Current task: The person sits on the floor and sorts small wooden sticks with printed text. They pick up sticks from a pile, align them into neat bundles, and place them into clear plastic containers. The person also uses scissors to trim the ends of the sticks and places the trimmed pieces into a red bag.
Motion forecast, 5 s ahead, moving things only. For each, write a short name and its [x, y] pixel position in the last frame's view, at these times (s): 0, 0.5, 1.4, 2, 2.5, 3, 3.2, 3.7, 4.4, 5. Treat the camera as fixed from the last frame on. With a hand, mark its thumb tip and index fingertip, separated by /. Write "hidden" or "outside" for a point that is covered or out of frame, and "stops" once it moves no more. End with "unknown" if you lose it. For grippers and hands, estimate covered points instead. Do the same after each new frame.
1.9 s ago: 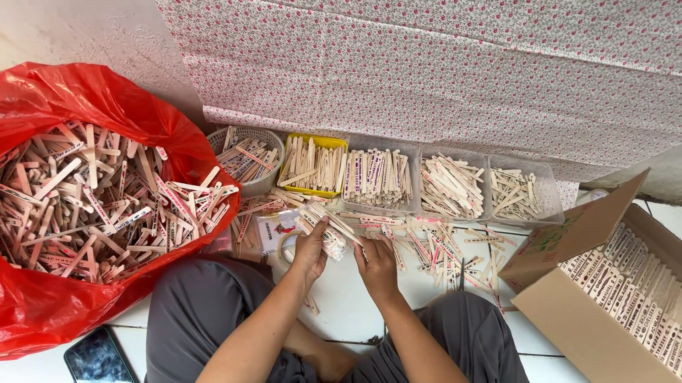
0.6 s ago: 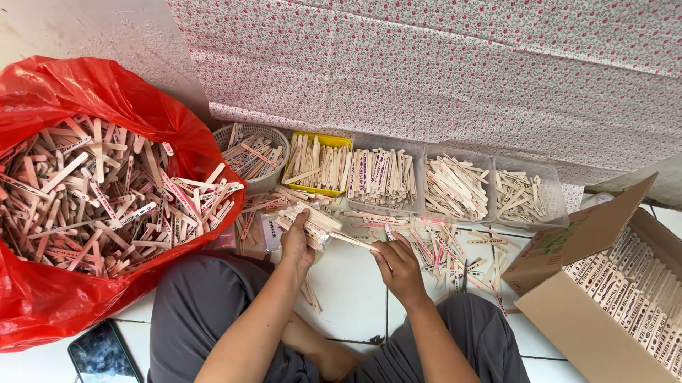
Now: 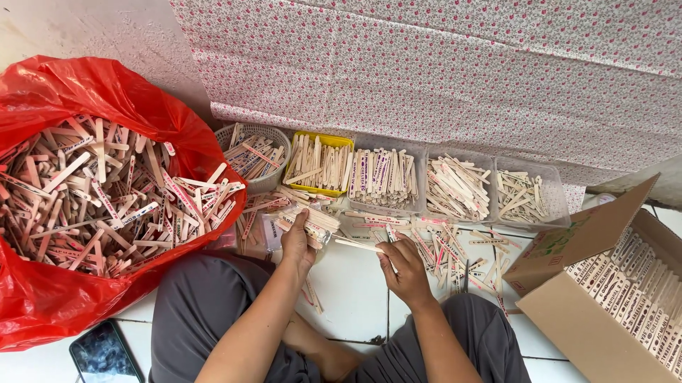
bundle of wooden sticks in clear wrapper: [310, 223] [314, 223] [334, 231] [335, 236] [342, 238] [349, 247] [349, 247] [338, 235] [333, 227] [340, 226]
left hand: [307, 212]/[304, 216] [313, 206]/[304, 209] [344, 221]/[333, 218] [346, 225]/[338, 224] [353, 229]/[347, 227] [360, 232]/[352, 237] [350, 224]/[350, 237] [333, 216]/[338, 228] [324, 213]/[329, 221] [320, 212]/[332, 217]
right hand: [380, 252]/[376, 246] [381, 247]/[379, 240] [360, 246]/[363, 240] [350, 259]/[357, 254] [351, 256]/[361, 242] [354, 249]/[359, 252] [354, 247]/[356, 249] [368, 253]/[367, 245] [343, 251]/[346, 238] [352, 245]/[354, 240]

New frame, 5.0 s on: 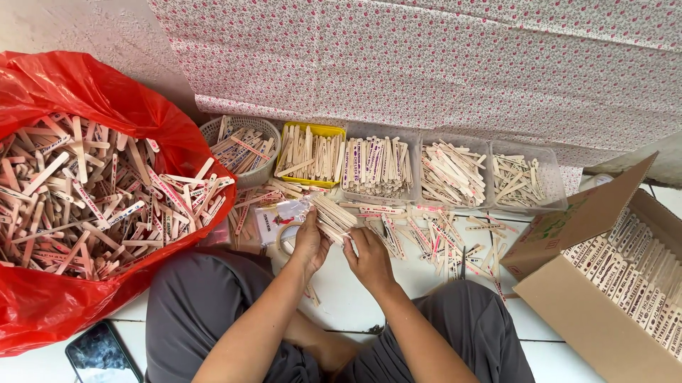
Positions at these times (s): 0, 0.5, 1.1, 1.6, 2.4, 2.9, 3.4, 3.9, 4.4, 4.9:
bundle of wooden sticks in clear wrapper: [334, 219] [335, 214] [334, 213] [317, 204] [328, 211] [335, 214] stops
left hand: [313, 205]/[326, 209] [318, 203]/[334, 204] [336, 229]/[333, 212] [318, 222]/[314, 209] [326, 213]/[329, 208] [329, 217]/[330, 208] [331, 218]/[333, 210] stops
right hand: [346, 238]/[348, 233] [354, 232]/[350, 220] [357, 233]/[353, 222] [382, 239]/[380, 230] [355, 235]/[353, 227] [351, 241]/[351, 229] [358, 240]/[355, 226] stops

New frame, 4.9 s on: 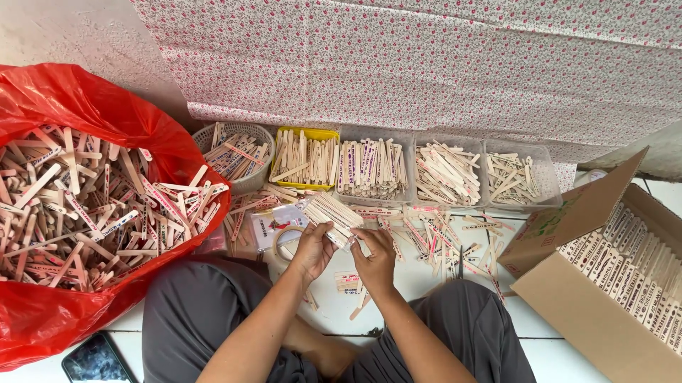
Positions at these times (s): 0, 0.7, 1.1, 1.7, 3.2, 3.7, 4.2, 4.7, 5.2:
bundle of wooden sticks in clear wrapper: [334, 217] [333, 216] [336, 217] [335, 219] [323, 213] [325, 213] [324, 213] [325, 214] [315, 213]
left hand: [328, 225]/[329, 217] [328, 221]/[330, 214] [331, 223]/[333, 216] [333, 225]/[334, 216] [320, 216]/[322, 211] [321, 217]/[322, 212] [321, 217]/[321, 211] [322, 217]/[324, 211] [325, 218]/[317, 208]
right hand: [353, 238]/[350, 229] [351, 239]/[344, 233] [358, 237]/[355, 229] [356, 240]/[351, 232] [396, 238]/[388, 237] [400, 237]/[392, 236] [393, 240]/[386, 239] [396, 236]/[389, 235] [382, 239]/[374, 237]

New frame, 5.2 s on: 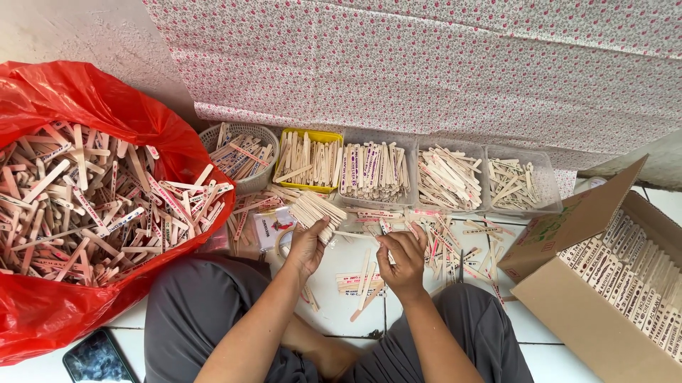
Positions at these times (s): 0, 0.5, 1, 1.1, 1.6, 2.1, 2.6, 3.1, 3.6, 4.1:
bundle of wooden sticks in clear wrapper: [318, 215] [318, 214] [329, 219] [331, 219] [318, 220] [306, 217] stops
small bunch of printed wooden sticks: [360, 284] [360, 284] [360, 284] [360, 284] [360, 284] [350, 271] [342, 271] [340, 271] [362, 254] [361, 250]
left hand: [327, 220]/[319, 210] [329, 218]/[321, 210] [340, 224]/[333, 214] [338, 226]/[334, 217] [326, 217]/[322, 216] [314, 213]/[309, 214] stops
right hand: [385, 241]/[376, 239] [379, 243]/[372, 240] [350, 236]/[367, 216] [349, 236]/[358, 216] [372, 267]/[359, 255] [361, 262]/[361, 262] [354, 276]/[350, 266] [351, 274]/[346, 266] [368, 242]/[360, 236] [366, 236]/[356, 236]

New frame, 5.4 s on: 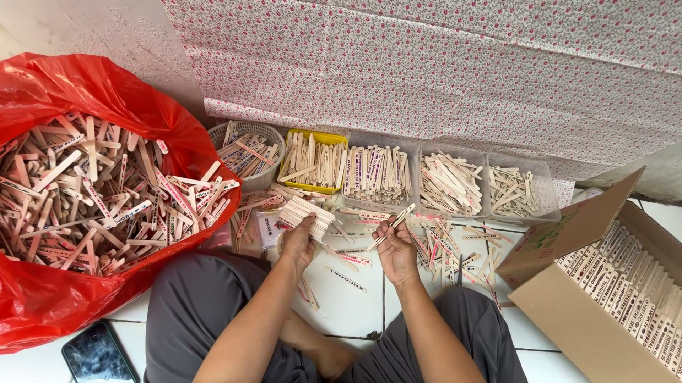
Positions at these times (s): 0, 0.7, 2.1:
small bunch of printed wooden sticks: [391, 228] [348, 252] [367, 237]
right hand: [389, 226]/[390, 219] [357, 261]/[350, 251] [361, 235]/[358, 239]

